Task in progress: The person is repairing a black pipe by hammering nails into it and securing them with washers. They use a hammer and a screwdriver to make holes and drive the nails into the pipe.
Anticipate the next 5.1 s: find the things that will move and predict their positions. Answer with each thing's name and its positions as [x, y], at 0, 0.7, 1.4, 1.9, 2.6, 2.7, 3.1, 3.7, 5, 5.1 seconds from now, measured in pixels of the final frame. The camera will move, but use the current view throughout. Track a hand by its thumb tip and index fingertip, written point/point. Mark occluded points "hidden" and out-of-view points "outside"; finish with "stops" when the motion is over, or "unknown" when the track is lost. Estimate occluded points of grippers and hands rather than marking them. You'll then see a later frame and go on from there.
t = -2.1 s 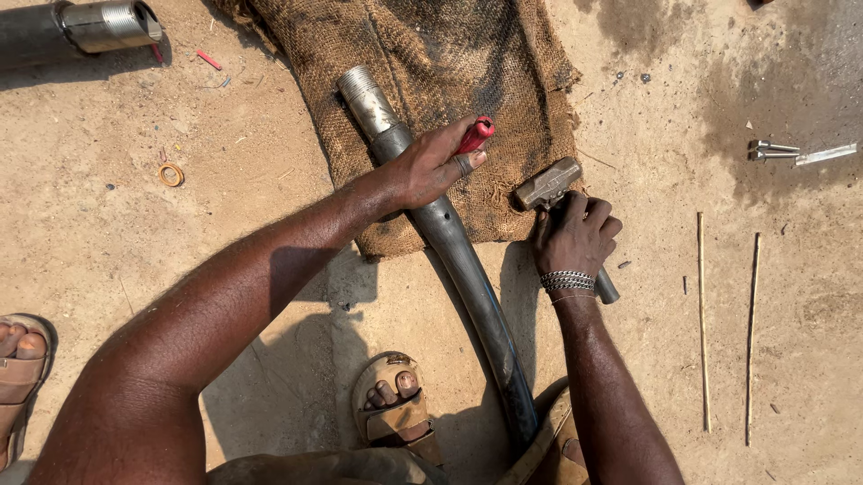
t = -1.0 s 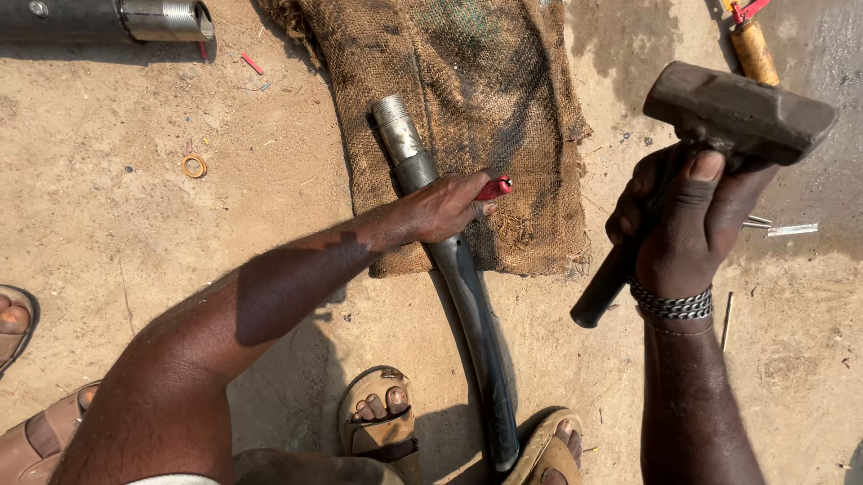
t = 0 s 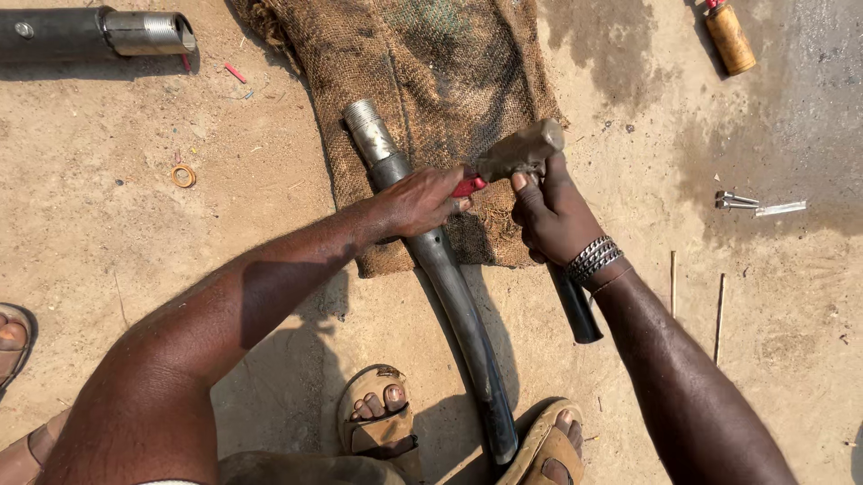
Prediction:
small sledge hammer: [539, 202] [673, 153] [534, 222] [552, 211] [560, 198] [515, 233] [545, 227] [547, 219] stops
red-handled screwdriver: [467, 187] [462, 181] [458, 191] [459, 193] [451, 195] [441, 198] [441, 201] [423, 211] [451, 172] [447, 163]
black pipe with threaded metal end: [444, 276] [442, 277] [439, 280] [437, 281] [439, 280] [437, 281] [440, 273] [437, 265] [430, 254] [425, 253]
left hand: [458, 208]/[467, 192] [457, 205]/[458, 176] [444, 209]/[449, 198] [443, 213]/[444, 201] [441, 216]/[446, 193] [440, 217]/[446, 193] [391, 117]/[379, 104] [375, 79]/[378, 77] [387, 73]/[376, 86] [386, 71]/[376, 84]
right hand: [512, 177]/[537, 128] [673, 132]/[664, 118] [511, 194]/[526, 147] [541, 179]/[554, 141] [563, 171]/[565, 153] [500, 217]/[510, 183] [538, 237]/[547, 200] [432, 222]/[426, 220] [452, 163]/[442, 196] [463, 142]/[452, 183]

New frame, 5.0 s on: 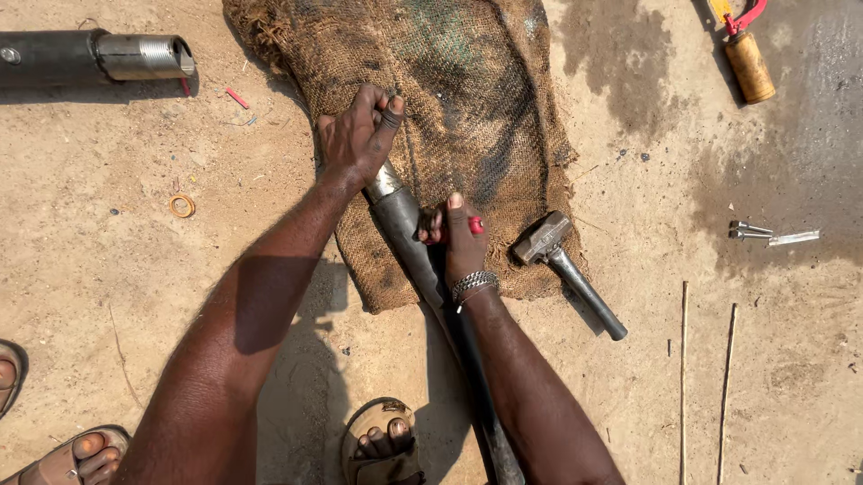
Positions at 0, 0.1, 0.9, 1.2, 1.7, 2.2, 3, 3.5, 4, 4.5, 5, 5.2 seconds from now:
small sledge hammer: [561, 264] [561, 264] [561, 264] [561, 264] [561, 264] [561, 264] [548, 261] [546, 246] stops
red-handled screwdriver: [465, 228] [460, 217] [644, 374] [665, 394] stops
black pipe with threaded metal end: [431, 283] [427, 282] [389, 285] [386, 287] [425, 303] [438, 300] stops
silver bolt: [748, 234] [748, 234] [748, 234] [740, 244] [666, 254] [517, 265] [431, 207] [448, 220] [464, 232] [466, 254] [463, 263] [460, 261]
silver bolt: [752, 228] [752, 228] [752, 228] [740, 238] [674, 236] [600, 235] stops
left hand: [394, 104]/[381, 112] [394, 102]/[381, 110] [346, 57]/[340, 98] [355, 51]/[345, 96] [405, 84]/[384, 100] [515, 270]/[489, 279] [442, 206]/[441, 190] [439, 222]/[428, 228] [454, 235]/[461, 216] [451, 250]/[459, 242] [457, 265]/[466, 247] [451, 263]/[458, 250]
right hand: [463, 206]/[450, 238] [474, 182]/[460, 224] [618, 381]/[626, 370] [730, 262]/[746, 231] [664, 267]/[681, 266] [527, 259]/[555, 222] [546, 281]/[580, 257] [531, 285]/[574, 255] [529, 285]/[571, 254] [537, 290]/[566, 257] [549, 248]/[569, 235] [545, 251]/[572, 236]

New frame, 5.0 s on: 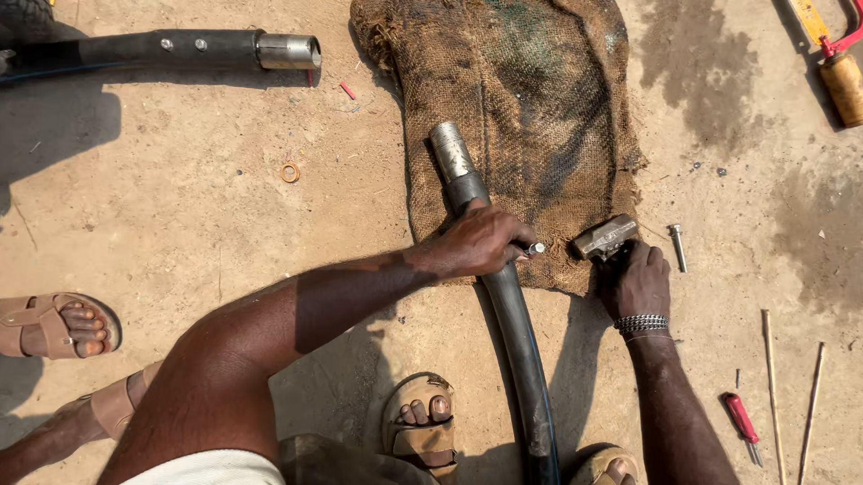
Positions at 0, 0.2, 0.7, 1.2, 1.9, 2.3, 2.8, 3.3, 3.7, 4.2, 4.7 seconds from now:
small sledge hammer: [614, 251] [615, 253] [581, 281] [590, 288] [694, 275] [679, 281] [581, 296] [542, 298] [543, 295] [503, 314] [523, 308]
black pipe with threaded metal end: [506, 294] [506, 294] [506, 294] [506, 294] [506, 294] [506, 294] [497, 296] [497, 294] [495, 289] [486, 283] [485, 277]
silver bolt: [533, 249] [530, 246] [522, 245] [523, 247] [526, 245] [521, 243] [510, 254] [493, 249] stops
left hand: [524, 258]/[535, 242] [519, 254]/[527, 244] [506, 253]/[522, 242] [509, 254]/[525, 241] [510, 258]/[523, 246] [504, 255]/[515, 246] [489, 250]/[500, 234] [459, 165]/[452, 126] [458, 164]/[449, 130] stops
right hand: [617, 257]/[640, 246] [614, 258]/[644, 245] [571, 263]/[591, 224] [580, 270]/[574, 251] [698, 273]/[641, 270] [686, 278]/[638, 271] [587, 274]/[579, 258] [548, 276]/[537, 273] [555, 279]/[542, 273] [544, 300]/[501, 317] [562, 303]/[510, 308]

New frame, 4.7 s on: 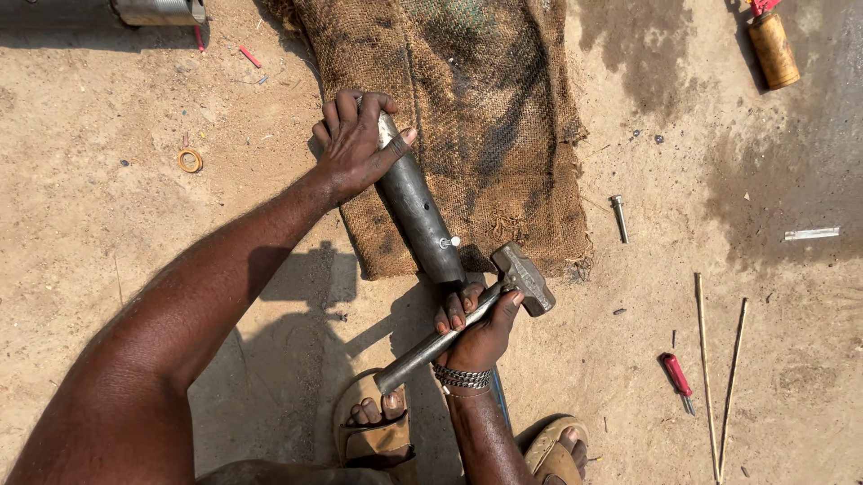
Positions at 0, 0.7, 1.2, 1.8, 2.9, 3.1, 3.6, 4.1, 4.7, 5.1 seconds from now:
small sledge hammer: [485, 303] [512, 239] [513, 223] [520, 186] [487, 207] [522, 179] [536, 276] [505, 298] [484, 288] [492, 295]
black pipe with threaded metal end: [444, 267] [449, 280] [446, 275] [453, 281] [453, 284] [454, 282] [454, 285] [450, 286] [442, 281] [445, 279]
left hand: [416, 144]/[392, 108] [412, 150]/[395, 108] [413, 152]/[398, 110] [413, 152]/[397, 109] [414, 157]/[398, 114] stops
right hand: [523, 295]/[472, 302] [486, 231]/[502, 195] [483, 204]/[491, 182] [489, 163]/[482, 162] [463, 210]/[472, 192] [503, 170]/[490, 157] [555, 254]/[522, 263] [495, 300]/[495, 285] [485, 274]/[482, 261] [501, 284]/[494, 271]

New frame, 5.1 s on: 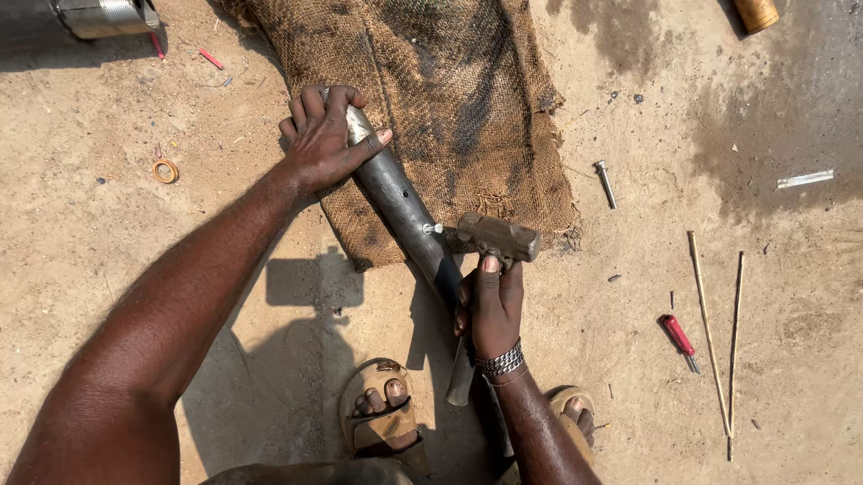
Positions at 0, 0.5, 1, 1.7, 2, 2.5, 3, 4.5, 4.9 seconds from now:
small sledge hammer: [485, 276] [497, 258] [477, 259] [513, 253] [519, 248] [541, 252] [474, 254] [488, 258] [491, 265]
silver bolt: [605, 185] [605, 185] [605, 185] [605, 185] [605, 185] [605, 185] [605, 185] hidden [484, 177]
left hand: [392, 140]/[363, 94] [389, 144]/[362, 97] [390, 146]/[361, 94] [387, 155]/[362, 95] [390, 157]/[365, 92] [391, 160]/[361, 86] [389, 155]/[361, 84] [597, 161]/[600, 157] [478, 180]/[473, 164]
right hand: [494, 265]/[487, 252] [504, 240]/[489, 239] [498, 239]/[484, 237] [518, 238]/[498, 245] [522, 218]/[504, 244] [532, 241]/[507, 252] [467, 243]/[471, 228] [484, 270]/[505, 236] [488, 279]/[507, 242]

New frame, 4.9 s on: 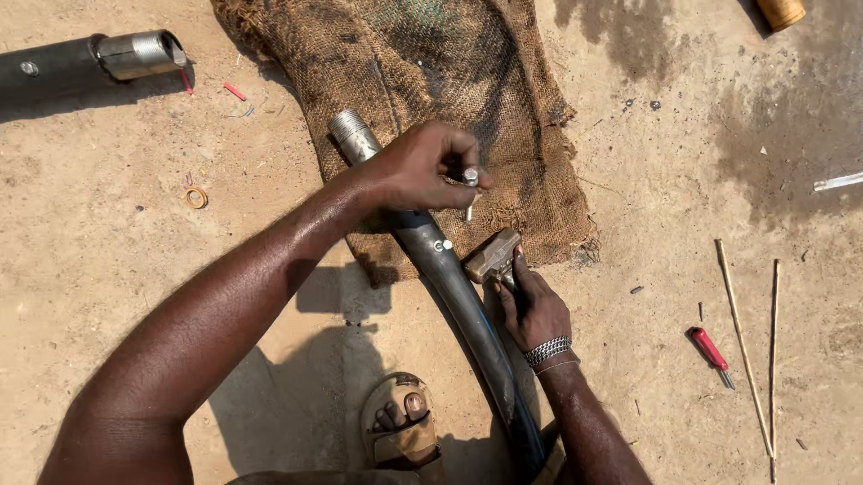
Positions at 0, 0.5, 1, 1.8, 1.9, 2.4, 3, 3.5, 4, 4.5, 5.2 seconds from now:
small sledge hammer: [504, 275] [502, 276] [534, 272] [493, 231] [515, 206] [522, 208] [556, 177] [491, 230] [531, 199] [498, 212] [486, 235]
silver bolt: [471, 191] [436, 193] [440, 209] [432, 206] [436, 202] [438, 204] [432, 197] [426, 202] [430, 199] [419, 201] [413, 214]
left hand: [474, 194]/[469, 179] [444, 205]/[440, 190] [436, 219]/[438, 205] [433, 214]/[441, 207] [433, 213]/[441, 206] [429, 211]/[436, 207] [422, 206]/[430, 199] [422, 209]/[426, 201] [419, 212]/[424, 206] [414, 208]/[420, 197] [391, 151]/[388, 131]
right hand: [501, 289]/[519, 252] [500, 291]/[518, 256] [524, 278]/[531, 252] [476, 230]/[472, 218] [500, 205]/[488, 190] [486, 198]/[487, 170] [527, 188]/[514, 168] [490, 206]/[485, 216] [502, 193]/[490, 196] [483, 201]/[478, 214] [480, 225]/[465, 226]

